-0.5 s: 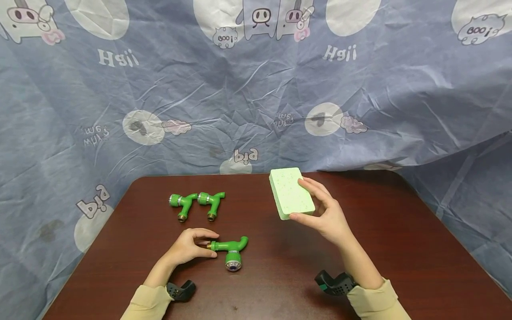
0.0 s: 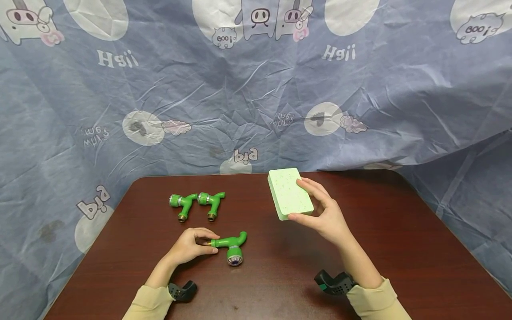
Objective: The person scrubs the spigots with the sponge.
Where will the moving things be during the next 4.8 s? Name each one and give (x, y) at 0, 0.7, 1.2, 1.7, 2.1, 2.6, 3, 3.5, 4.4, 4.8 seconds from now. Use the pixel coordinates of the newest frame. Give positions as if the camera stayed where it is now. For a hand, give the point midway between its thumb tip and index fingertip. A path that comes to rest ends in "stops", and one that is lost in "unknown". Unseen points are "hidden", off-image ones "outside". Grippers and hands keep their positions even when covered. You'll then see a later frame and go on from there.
light green sponge: (290, 193) (290, 193) (290, 193) (290, 192) (288, 194) (282, 198) (278, 202) (278, 203) (281, 202) (275, 208)
green spigot with chrome knob: (231, 244) (236, 233) (240, 209) (243, 197) (246, 199) (251, 201) (253, 203) (253, 203) (253, 201) (250, 205)
left hand: (224, 245) (229, 232) (232, 210) (234, 200) (238, 199) (241, 202) (248, 205) (250, 205) (247, 204) (252, 207)
right hand: (300, 199) (300, 199) (300, 200) (300, 199) (299, 200) (292, 205) (287, 208) (288, 208) (290, 207) (287, 212)

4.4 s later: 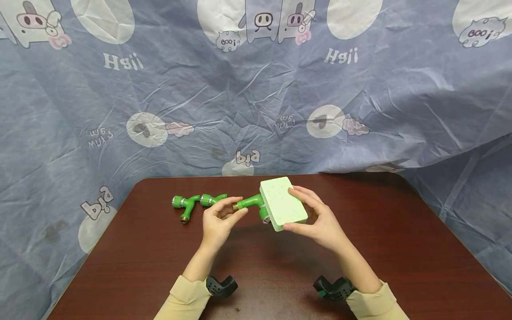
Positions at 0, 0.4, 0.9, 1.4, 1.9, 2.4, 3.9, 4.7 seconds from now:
light green sponge: (283, 204) (278, 209) (283, 204) (279, 208) (289, 200) stops
right hand: (293, 209) (289, 214) (294, 210) (290, 213) (299, 206) stops

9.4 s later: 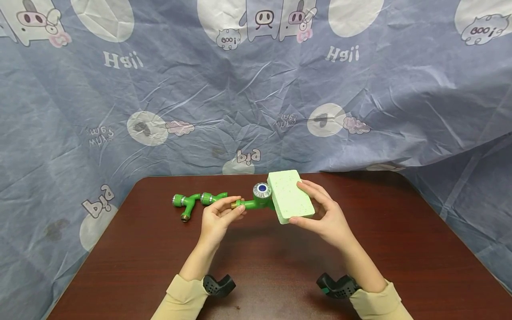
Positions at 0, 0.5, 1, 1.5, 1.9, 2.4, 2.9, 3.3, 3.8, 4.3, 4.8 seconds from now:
light green sponge: (290, 196) (288, 198) (289, 197) (290, 195) (291, 196) (293, 195) (291, 196) (282, 201) (286, 199) (280, 202) (277, 205)
left hand: (247, 203) (247, 202) (252, 206) (254, 209) (254, 209) (251, 208) (250, 207) (254, 209) (252, 207) (256, 209) (257, 209)
right hand: (300, 203) (298, 205) (299, 203) (300, 202) (300, 201) (302, 201) (301, 203) (293, 208) (295, 206) (291, 209) (288, 212)

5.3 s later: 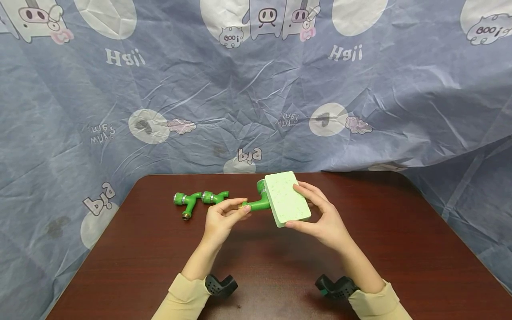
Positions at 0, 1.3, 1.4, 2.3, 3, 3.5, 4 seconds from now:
light green sponge: (287, 198) (284, 202) (282, 203) (279, 205) (282, 202) (282, 202) (291, 196)

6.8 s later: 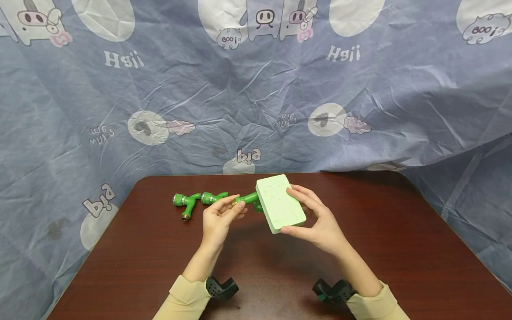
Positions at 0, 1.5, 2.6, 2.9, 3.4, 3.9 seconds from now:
light green sponge: (281, 204) (294, 193) (295, 197) (293, 199) (295, 202) (296, 207)
green spigot with chrome knob: (252, 199) (242, 193) (238, 199) (237, 200) (238, 201) (241, 201)
right hand: (291, 211) (304, 199) (303, 200) (302, 201) (303, 203) (305, 208)

